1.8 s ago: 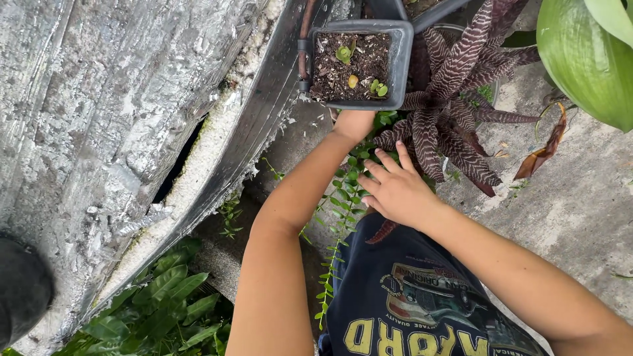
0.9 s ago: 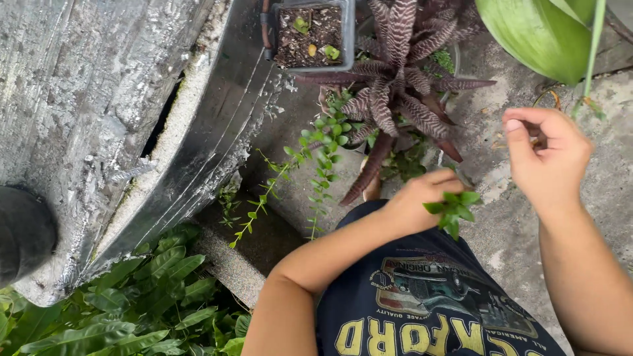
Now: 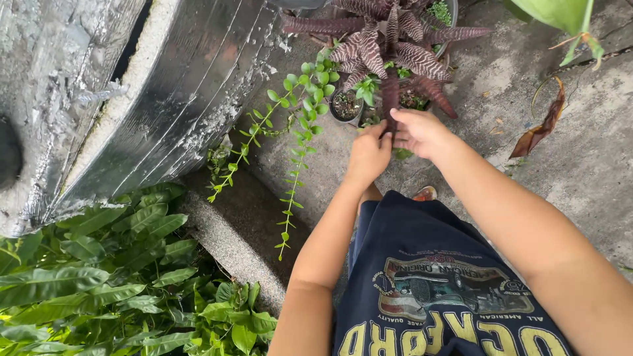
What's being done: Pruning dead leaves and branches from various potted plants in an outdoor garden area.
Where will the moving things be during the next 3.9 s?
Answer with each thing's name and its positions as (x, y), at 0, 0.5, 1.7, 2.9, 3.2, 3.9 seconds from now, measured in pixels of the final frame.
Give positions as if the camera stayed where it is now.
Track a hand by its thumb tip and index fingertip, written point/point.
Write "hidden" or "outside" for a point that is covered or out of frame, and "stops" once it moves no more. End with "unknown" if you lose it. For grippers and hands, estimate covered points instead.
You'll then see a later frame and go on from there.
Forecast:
small green leafy sprig: (366, 91) (370, 90) (447, 134) hidden hidden hidden
left hand: (385, 134)/(382, 122) (389, 85)/(362, 78) (441, 150)/(442, 136) (404, 88)/(389, 76) (404, 90)/(391, 83) (392, 89)/(385, 80)
right hand: (393, 111)/(390, 114) (407, 126)/(405, 116) (429, 133)/(421, 136) (428, 160)/(421, 154) (430, 159)/(422, 154) (434, 156)/(425, 149)

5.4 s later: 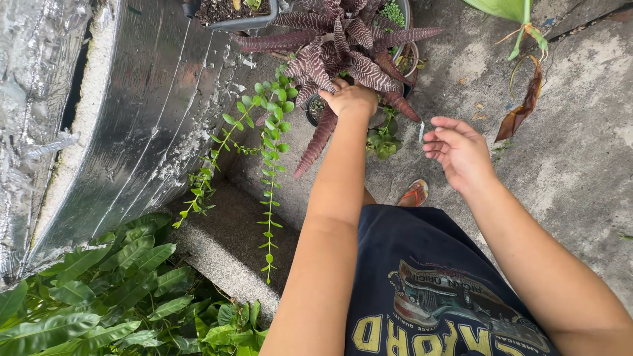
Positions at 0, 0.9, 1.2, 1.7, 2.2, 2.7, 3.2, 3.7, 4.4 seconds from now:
left hand: (363, 91)/(354, 76) (363, 93)/(355, 85) (366, 91)/(354, 84) (449, 152)/(448, 134) (419, 150)/(415, 142) (338, 94)/(337, 72) (343, 73)/(340, 53) (331, 68)/(338, 47) (320, 89)/(331, 65)
right hand: (439, 130)/(435, 122) (433, 135)/(428, 126) (427, 129)/(423, 122) (465, 112)/(465, 101) (453, 115)/(450, 106) (364, 100)/(371, 83) (351, 131)/(352, 121) (354, 142)/(354, 132) (369, 113)/(371, 101)

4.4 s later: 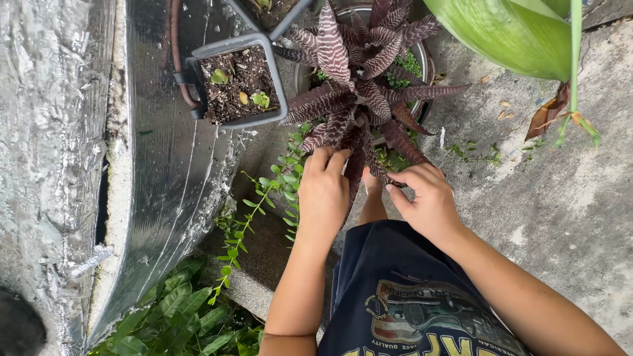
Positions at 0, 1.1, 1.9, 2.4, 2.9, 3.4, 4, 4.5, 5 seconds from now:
left hand: (336, 176)/(346, 151) (355, 201)/(356, 183) (336, 170)/(337, 151) (343, 181)/(345, 169) (323, 181)/(325, 169) (324, 175)/(325, 162) (319, 163)/(315, 158) (306, 166)/(309, 158) (309, 140)/(311, 126)
right hand: (390, 189)/(392, 176) (379, 128)/(372, 117) (395, 151)/(382, 132) (398, 146)/(382, 135) (372, 154)/(354, 142) (376, 146)/(364, 128) (388, 75)/(405, 81) (384, 125)/(385, 114) (401, 79)/(409, 85)

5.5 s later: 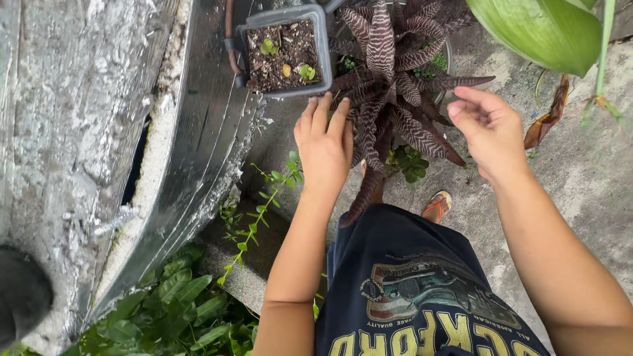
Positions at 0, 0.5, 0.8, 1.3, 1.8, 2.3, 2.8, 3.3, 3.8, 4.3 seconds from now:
left hand: (347, 121)/(343, 99) (356, 155)/(352, 150) (359, 225)/(356, 232) (380, 298)/(377, 303) (381, 332)/(377, 334) outside outside outside outside outside
right hand: (453, 114)/(457, 92) (508, 190)/(507, 167) (540, 224)/(531, 204) (527, 255)/(517, 246) (514, 296)/(506, 278) (497, 348)/(490, 324) outside/(446, 354) outside outside (251, 354)/(238, 337)

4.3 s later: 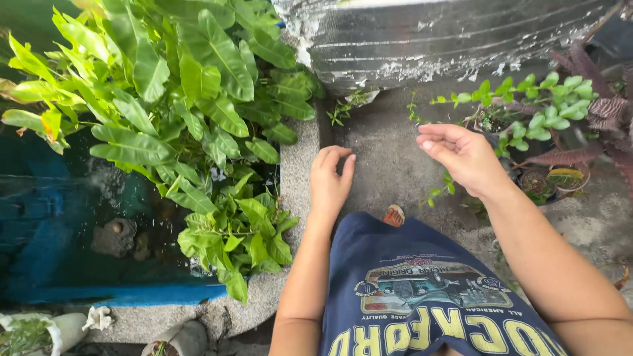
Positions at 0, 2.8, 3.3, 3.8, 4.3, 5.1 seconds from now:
left hand: (352, 157)/(348, 154) outside outside outside outside outside
right hand: (426, 147)/(421, 131) outside outside outside outside outside

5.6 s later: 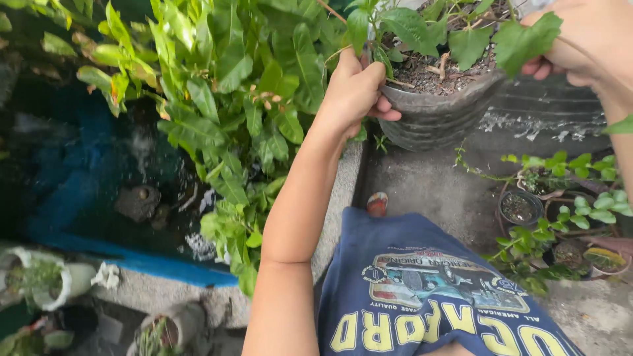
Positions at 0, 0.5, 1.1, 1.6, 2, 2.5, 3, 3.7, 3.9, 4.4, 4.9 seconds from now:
dark ribbed pot with leafy vine: (442, 79) (377, 238) (337, 264) (333, 238) (337, 232) (335, 234) (339, 234) (304, 287) (258, 290) (148, 256) (175, 247)
left hand: (382, 68)/(379, 58) (347, 263)/(336, 251) (324, 300)/(315, 292) (323, 268)/(315, 263) (323, 259)/(314, 256) (323, 254)/(321, 256) (323, 256)/(327, 256) (285, 320)/(290, 319) (235, 329)/(242, 328) (124, 288)/(132, 282) (157, 270)/(162, 270)
right hand: (524, 25)/(523, 54) (411, 215)/(419, 221) (360, 246)/(371, 244) (352, 220)/(362, 223) (362, 219)/(371, 223) (357, 223)/(370, 224) (359, 217)/(372, 216) (324, 259)/(336, 256) (285, 265)/(295, 261) (184, 234)/(193, 239) (195, 233)/(205, 237)

